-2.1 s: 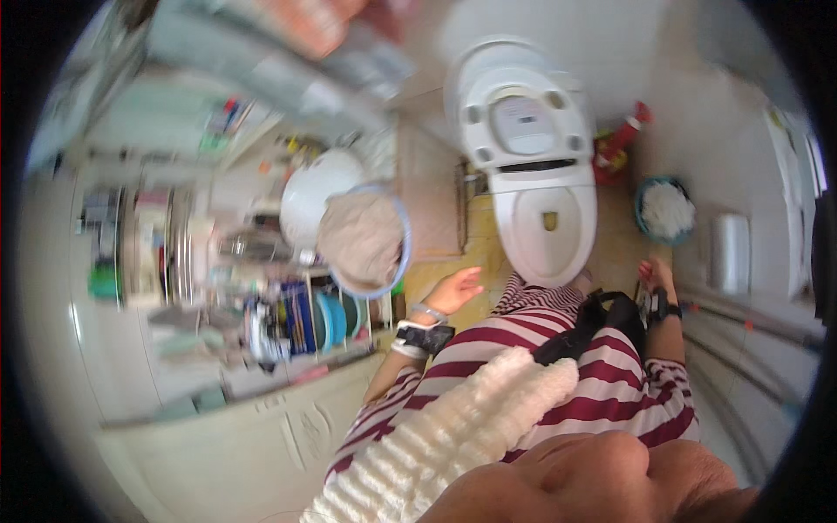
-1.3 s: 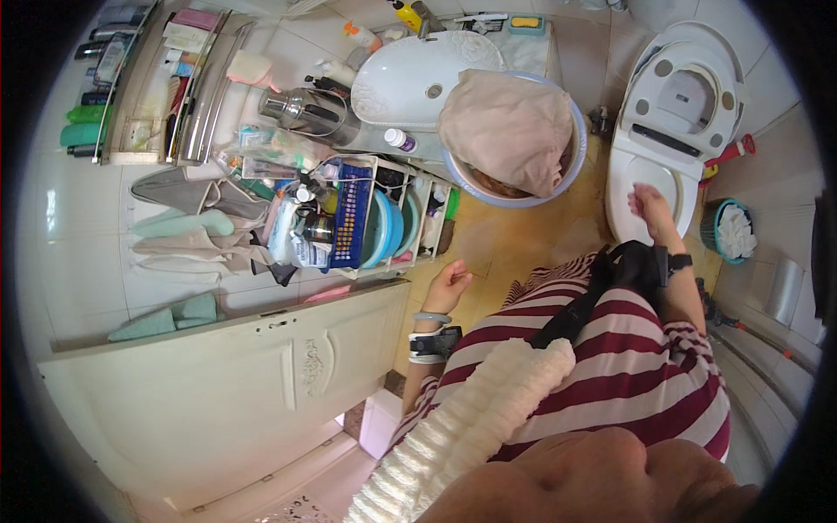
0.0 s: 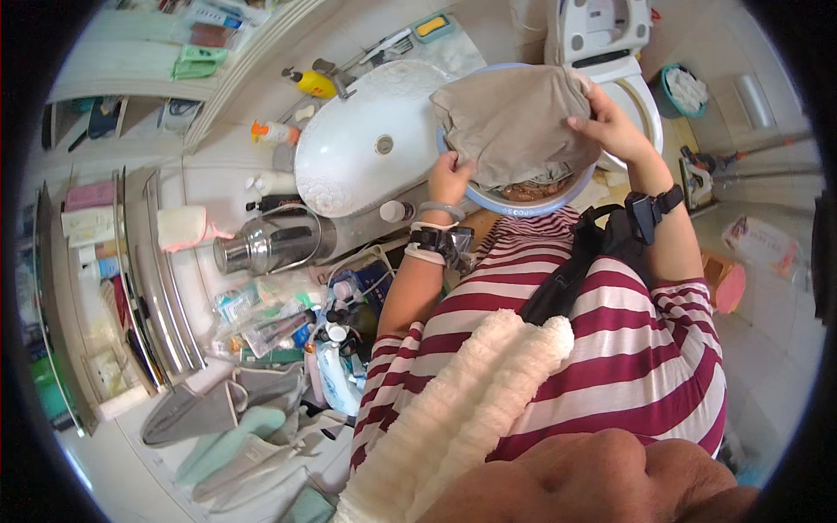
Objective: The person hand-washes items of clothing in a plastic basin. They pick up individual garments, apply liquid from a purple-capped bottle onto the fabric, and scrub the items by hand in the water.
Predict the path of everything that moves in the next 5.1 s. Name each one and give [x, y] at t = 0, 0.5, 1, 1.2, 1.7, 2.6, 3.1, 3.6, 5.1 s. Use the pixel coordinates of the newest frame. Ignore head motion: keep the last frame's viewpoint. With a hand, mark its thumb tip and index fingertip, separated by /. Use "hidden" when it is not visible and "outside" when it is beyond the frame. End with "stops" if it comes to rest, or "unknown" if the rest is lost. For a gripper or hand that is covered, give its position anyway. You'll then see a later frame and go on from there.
beige garment: [513, 126] [539, 110] [526, 117] [539, 87] [514, 91] [521, 137] [547, 140] [542, 132] [508, 144]
left hand: [473, 164]/[460, 156] [442, 128]/[427, 113] [441, 115]/[443, 112] [414, 80]/[422, 71] [390, 100]/[409, 77] [467, 138]/[480, 120] [487, 181]/[491, 152] [422, 149]/[425, 145] [440, 97]/[419, 101]
right hand: [570, 122]/[563, 79] [595, 79]/[579, 40] [599, 111]/[596, 59] [631, 82]/[626, 41] [644, 37]/[641, 7] [564, 155]/[563, 154] [638, 134]/[633, 128] [681, 132]/[673, 118] [565, 130]/[566, 149]

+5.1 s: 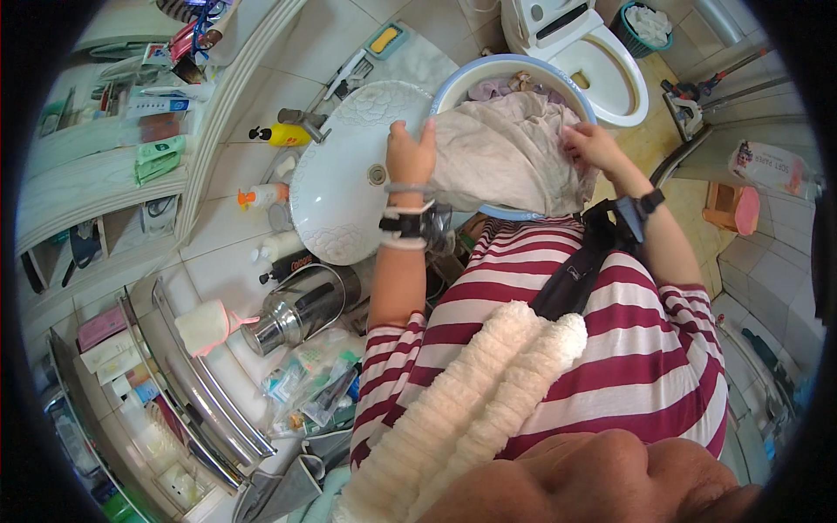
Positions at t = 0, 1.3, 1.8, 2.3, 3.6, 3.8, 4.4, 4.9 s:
beige garment: [507, 154] [514, 138] [483, 155] [482, 153] [461, 146] stops
small purple and white bottle: hidden hidden [416, 243] [421, 241] [512, 155] [512, 152] [502, 149] [510, 142]
white bottle cap: hidden hidden hidden [417, 241] hidden hidden [443, 196] [441, 186]
left hand: [429, 121]/[406, 127] [435, 143]/[408, 84] [411, 215]/[391, 186] [435, 251]/[414, 224] [493, 211]/[479, 211] [494, 215]/[480, 212] [454, 198]/[443, 190] [453, 191]/[438, 176]
right hand: [562, 128]/[564, 145] [595, 90]/[615, 64] [519, 197]/[498, 136] [528, 173]/[498, 123] [528, 147]/[518, 137] [525, 144]/[515, 137] [519, 141]/[505, 130] [528, 138]/[514, 126]

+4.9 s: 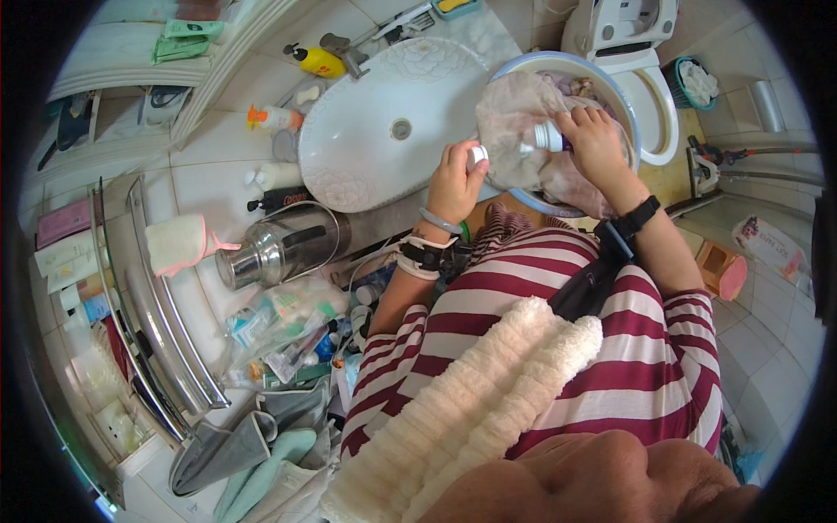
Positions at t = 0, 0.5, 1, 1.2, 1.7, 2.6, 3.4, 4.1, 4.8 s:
beige garment: [523, 118] [523, 118] [523, 118] [523, 118] [523, 118] [536, 138] [557, 132] [555, 136] [589, 135]
small purple and white bottle: [553, 136] [545, 148] [531, 174] [520, 170] [490, 182] [423, 201] [423, 201] [423, 201] hidden
white bottle cap: [477, 156] [521, 135] [517, 171] [502, 163] [470, 179] hidden [422, 202] hidden hidden
left hand: [487, 164]/[474, 146] [533, 145]/[517, 127] [508, 187]/[521, 156] [501, 180]/[498, 147] [495, 198]/[482, 161] [476, 171]/[453, 155] [486, 124]/[526, 123] [434, 116]/[508, 116] unknown
right hand: [571, 138]/[562, 122] [544, 164]/[543, 131] [535, 203]/[521, 172] [525, 190]/[513, 154] [496, 216]/[490, 166] [554, 135]/[555, 135] [536, 136]/[538, 130] [573, 116]/[566, 116] [669, 127]/[657, 127]

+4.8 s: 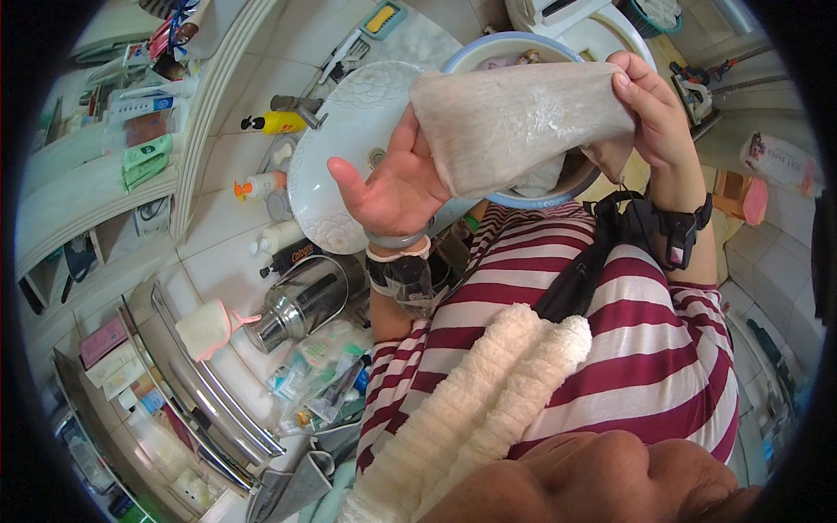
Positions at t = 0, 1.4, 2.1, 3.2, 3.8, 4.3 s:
beige garment: [523, 128] [511, 131] [505, 125] [499, 129] [493, 137] [491, 145]
right hand: [620, 76]/[608, 80] [557, 97]/[558, 95] [562, 75]/[553, 81] [492, 106]/[504, 107] [482, 117]/[496, 117] [530, 38]/[515, 58]

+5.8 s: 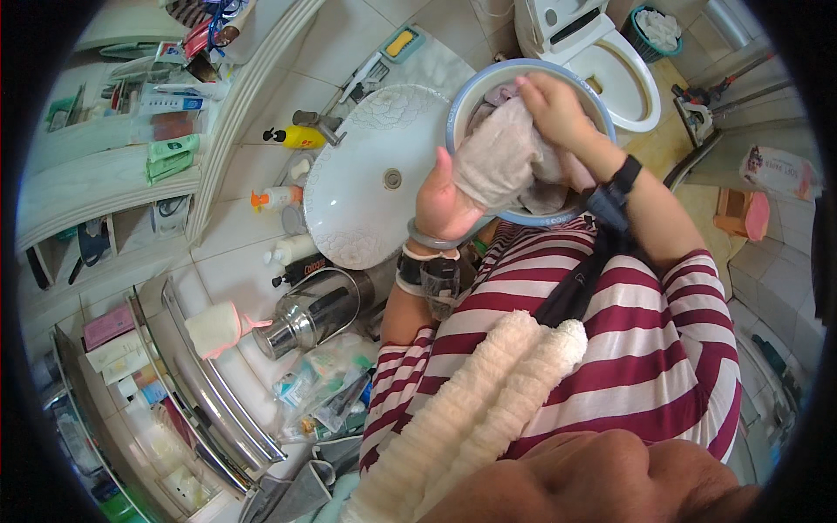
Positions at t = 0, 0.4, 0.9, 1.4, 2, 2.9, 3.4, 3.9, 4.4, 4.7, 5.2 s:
left hand: [438, 141]/[500, 129] [452, 126]/[512, 115] [472, 128]/[515, 118] [459, 137]/[505, 128] [418, 154]/[482, 134] [455, 135]/[510, 118] [395, 170]/[467, 141] [426, 150]/[503, 119] [456, 131]/[516, 124] [458, 139]/[513, 126] [432, 133]/[508, 115]
right hand: [515, 84]/[520, 91] [498, 149]/[511, 144] [495, 126]/[508, 127] [493, 122]/[506, 121] [536, 63]/[521, 74] [490, 114]/[507, 114] [568, 73]/[579, 98] [527, 118]/[540, 116] [495, 99]/[512, 103] [488, 124]/[506, 127] [521, 68]/[528, 83]

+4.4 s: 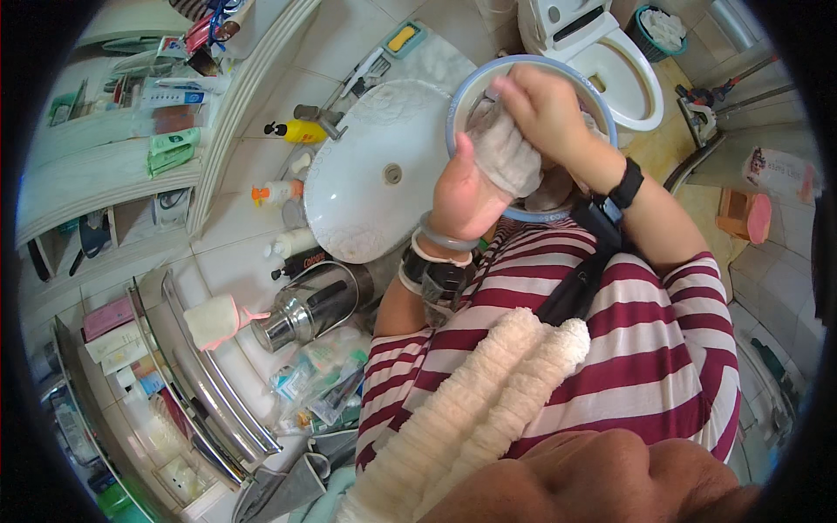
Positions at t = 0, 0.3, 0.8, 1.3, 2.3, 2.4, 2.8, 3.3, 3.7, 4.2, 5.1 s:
beige garment: [507, 154] [506, 153] [508, 146] [498, 157] [512, 163] [512, 165] [506, 154] [504, 146] [504, 156] [514, 163] [527, 148]
left hand: [453, 125]/[515, 118] [455, 133]/[512, 120] [428, 126]/[506, 109] [297, 153]/[513, 106] [429, 122]/[516, 116] [431, 128]/[514, 122] [415, 131]/[511, 117] [378, 139]/[499, 117] [310, 173]/[442, 114] [416, 115]/[523, 110] [441, 127]/[513, 116]
right hand: [494, 92]/[511, 97] [487, 118]/[504, 121] [520, 62]/[528, 77] [603, 114]/[595, 110] [483, 135]/[495, 136] [481, 150]/[492, 146] [492, 115]/[506, 115] [507, 88]/[516, 94] [603, 106]/[591, 112] [497, 146]/[502, 136] [492, 113]/[499, 116]

